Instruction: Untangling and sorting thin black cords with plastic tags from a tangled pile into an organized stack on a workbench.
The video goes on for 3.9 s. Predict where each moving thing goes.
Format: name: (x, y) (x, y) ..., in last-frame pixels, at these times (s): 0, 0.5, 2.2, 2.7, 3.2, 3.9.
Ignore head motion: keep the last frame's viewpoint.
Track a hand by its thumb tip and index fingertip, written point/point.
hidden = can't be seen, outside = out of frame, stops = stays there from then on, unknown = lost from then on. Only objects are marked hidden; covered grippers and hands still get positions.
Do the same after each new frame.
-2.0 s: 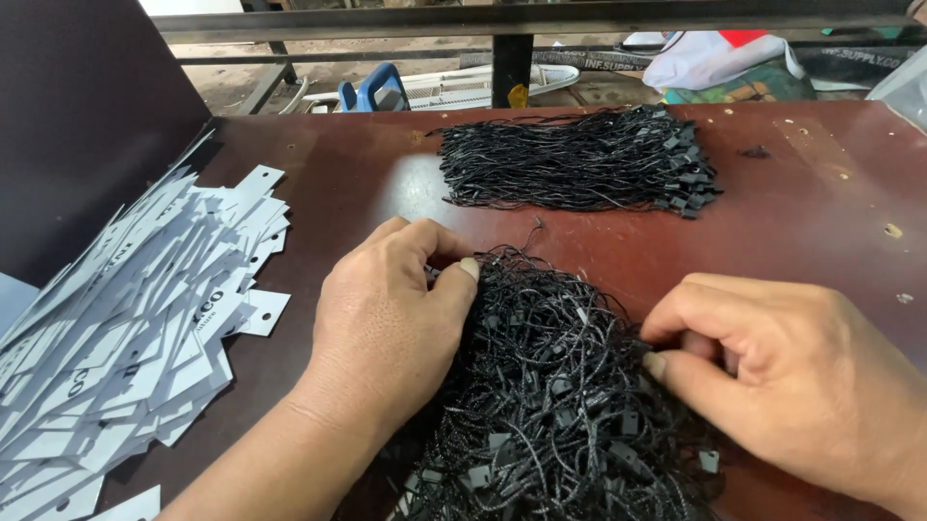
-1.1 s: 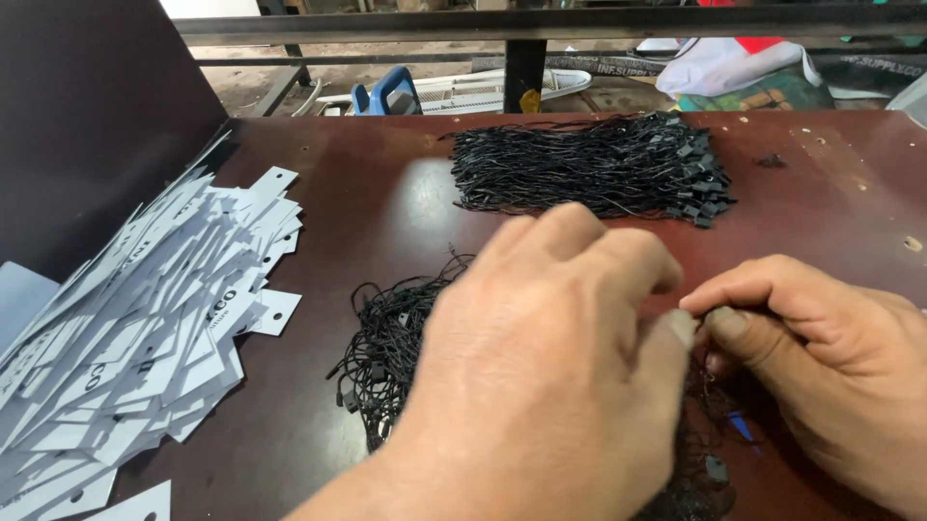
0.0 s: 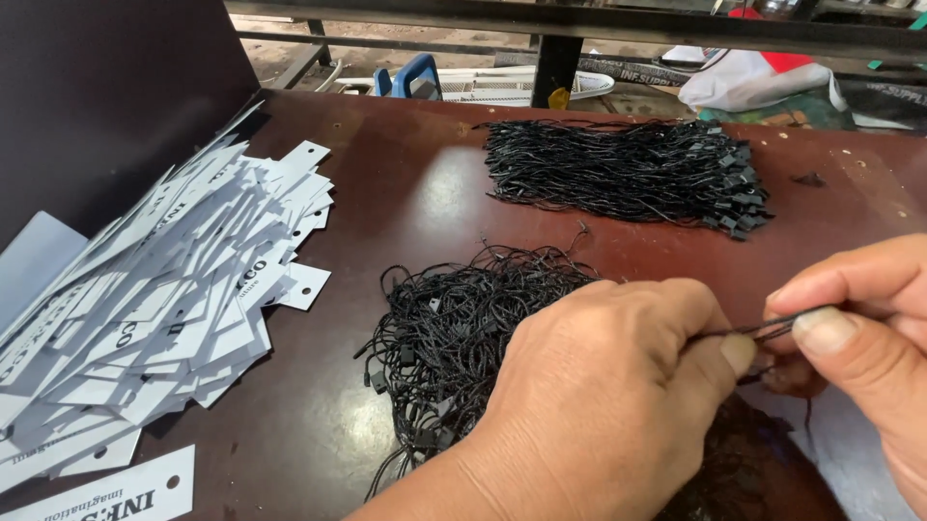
thin black cord with plastic tag: (750, 330) (727, 313) hidden (838, 282) (735, 233) (657, 252)
left hand: (747, 343)/(692, 370) (675, 278)/(665, 334) (766, 325)/(739, 273) (742, 346)/(715, 370) (581, 227)/(582, 276) (493, 212)/(484, 253)
right hand: (808, 320)/(792, 292) (787, 330)/(760, 340) unknown

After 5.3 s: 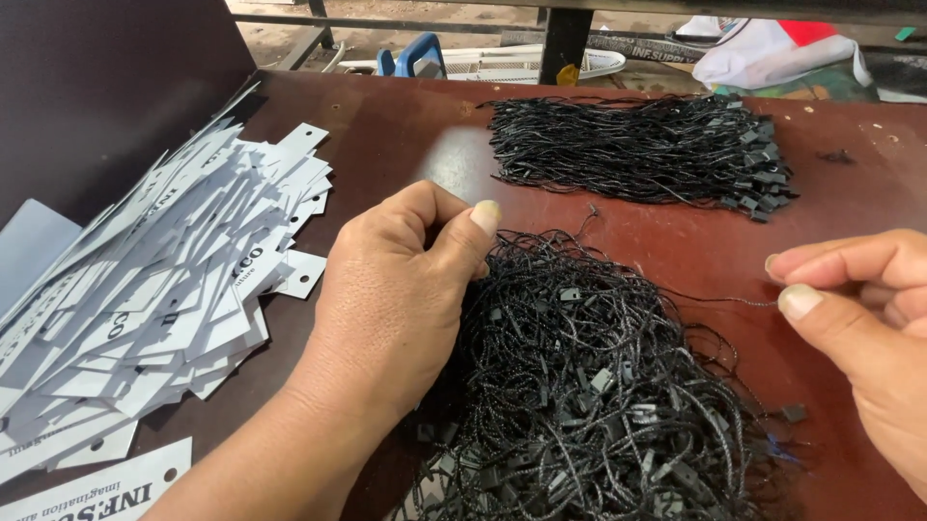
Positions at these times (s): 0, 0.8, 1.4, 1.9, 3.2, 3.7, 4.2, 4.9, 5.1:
thin black cord with plastic tag: (652, 287) (656, 233) (683, 115) (651, 110) hidden hidden hidden hidden hidden
thin black cord with plastic tag: hidden hidden hidden hidden hidden (751, 335) (818, 213) (683, 118) (661, 93)
left hand: (487, 213)/(478, 261) (476, 177)/(475, 235) (517, 90)/(509, 138) (515, 104)/(513, 121) (585, 282)/(575, 286) (648, 285)/(592, 183) (710, 259)/(703, 302) (520, 109)/(521, 138) (515, 85)/(515, 102)
right hand: (791, 298)/(803, 277) (872, 258)/(862, 247) (857, 126)/(866, 119) (778, 113)/(780, 119) (756, 365)/(754, 384) (807, 324)/(789, 309) outside/(914, 162) (836, 124)/(851, 114) (799, 94)/(806, 98)

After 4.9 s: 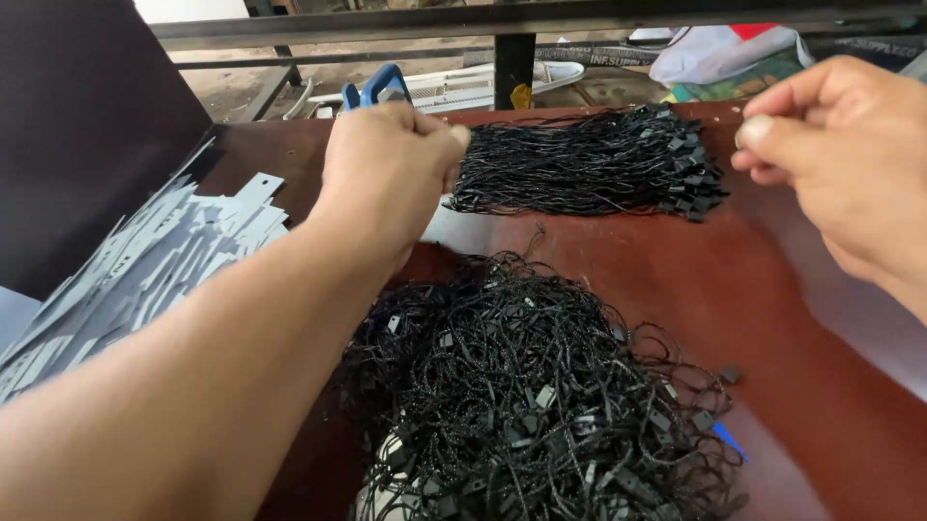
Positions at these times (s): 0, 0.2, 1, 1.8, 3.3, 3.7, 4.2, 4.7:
thin black cord with plastic tag: (603, 136) (586, 112) hidden hidden hidden hidden hidden hidden
thin black cord with plastic tag: hidden hidden hidden hidden (709, 373) (712, 348) (730, 301) (696, 233)
left hand: (448, 144)/(449, 173) (449, 119)/(451, 135) (427, 155)/(448, 164) (532, 294)/(524, 306) (530, 301)/(525, 309) (531, 295)/(528, 305) (760, 341)/(690, 208) (569, 304)/(585, 325)
right hand: (747, 125)/(758, 116) (714, 100)/(720, 103) (748, 122)/(740, 113) (715, 417)/(706, 391) (750, 338)/(762, 333) (749, 331)/(761, 325) (759, 291)/(718, 246) (838, 182)/(819, 143)

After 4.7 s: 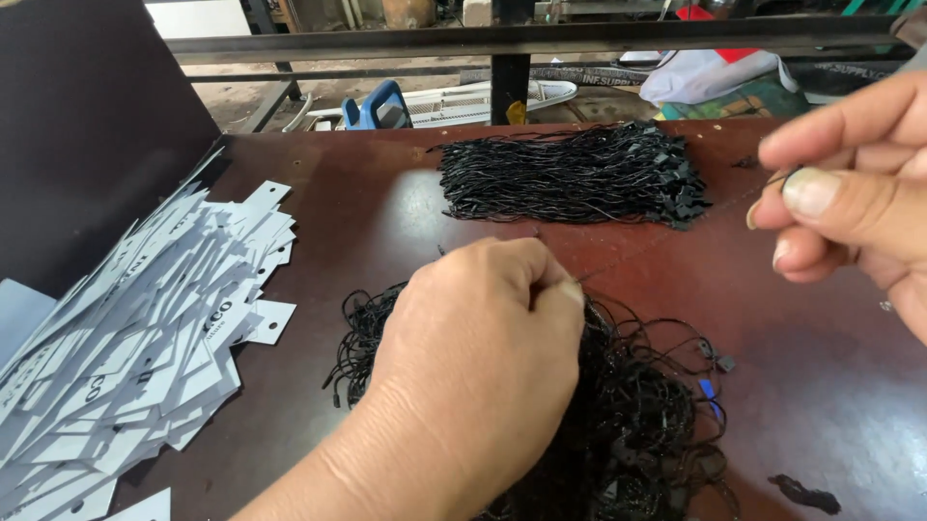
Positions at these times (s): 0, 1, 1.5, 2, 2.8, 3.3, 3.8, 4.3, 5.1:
thin black cord with plastic tag: (672, 234) (695, 288) (676, 288) (606, 285) hidden hidden (732, 329) (661, 294) (620, 266)
left hand: (557, 295)/(572, 316) (672, 273)/(674, 319) (617, 303)/(617, 335) (465, 283)/(459, 317) (585, 320)/(568, 341) (799, 337)/(728, 261) (765, 411)/(727, 360) (654, 300)/(639, 263) (664, 285)/(649, 229)
right hand: (797, 190)/(781, 156) (692, 314)/(672, 304) (731, 272)/(720, 258) (733, 285)/(718, 275) unknown

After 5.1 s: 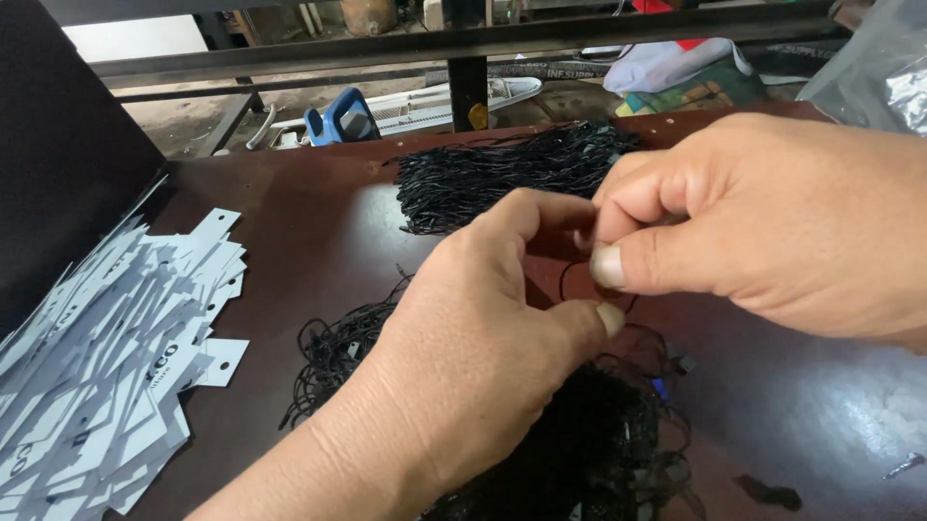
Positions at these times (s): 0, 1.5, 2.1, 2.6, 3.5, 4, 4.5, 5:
thin black cord with plastic tag: (572, 278) (548, 257) (536, 254) (531, 178) (524, 165) hidden hidden hidden
left hand: (611, 300)/(597, 239) (392, 264)/(387, 284) (382, 275)/(377, 303) (398, 184)/(395, 211) (386, 187)/(401, 191) (482, 328)/(473, 332) stops
right hand: (602, 265)/(626, 308) (709, 260)/(688, 249) (698, 237)/(682, 243) (668, 170)/(666, 175) (652, 149)/(648, 137) (631, 366)/(622, 368) (654, 368)/(647, 363) (668, 335)/(666, 351)

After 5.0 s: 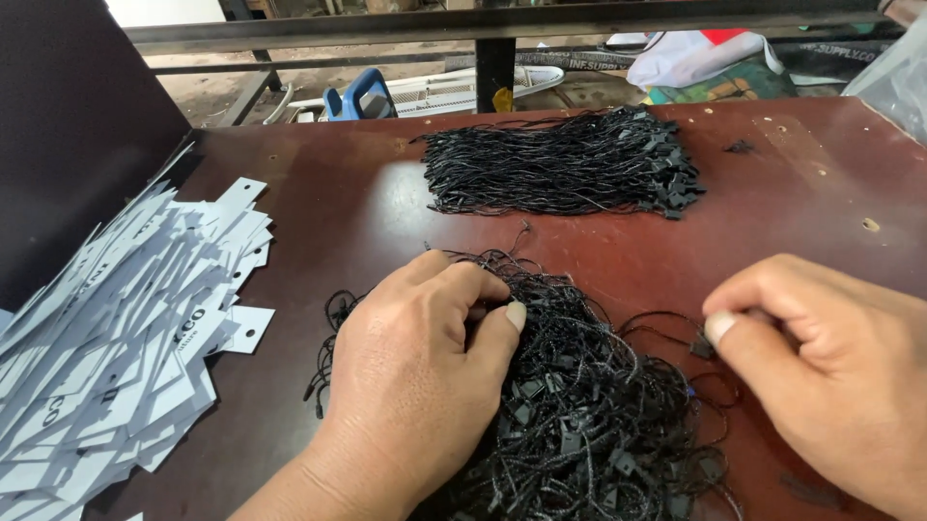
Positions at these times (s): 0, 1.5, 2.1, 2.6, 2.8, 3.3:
thin black cord with plastic tag: (652, 321) (681, 195) (588, 238) (567, 162) (560, 132) (552, 135)
left hand: (511, 310)/(507, 312) (571, 227)/(563, 285) (441, 241)/(439, 275) (426, 164)/(418, 193) (426, 143)/(426, 162) (423, 157)/(433, 155)
right hand: (704, 326)/(700, 343) (810, 154)/(786, 135) (741, 233)/(732, 220) (716, 158)/(709, 164) (691, 121)/(685, 125) (667, 121)/(665, 126)

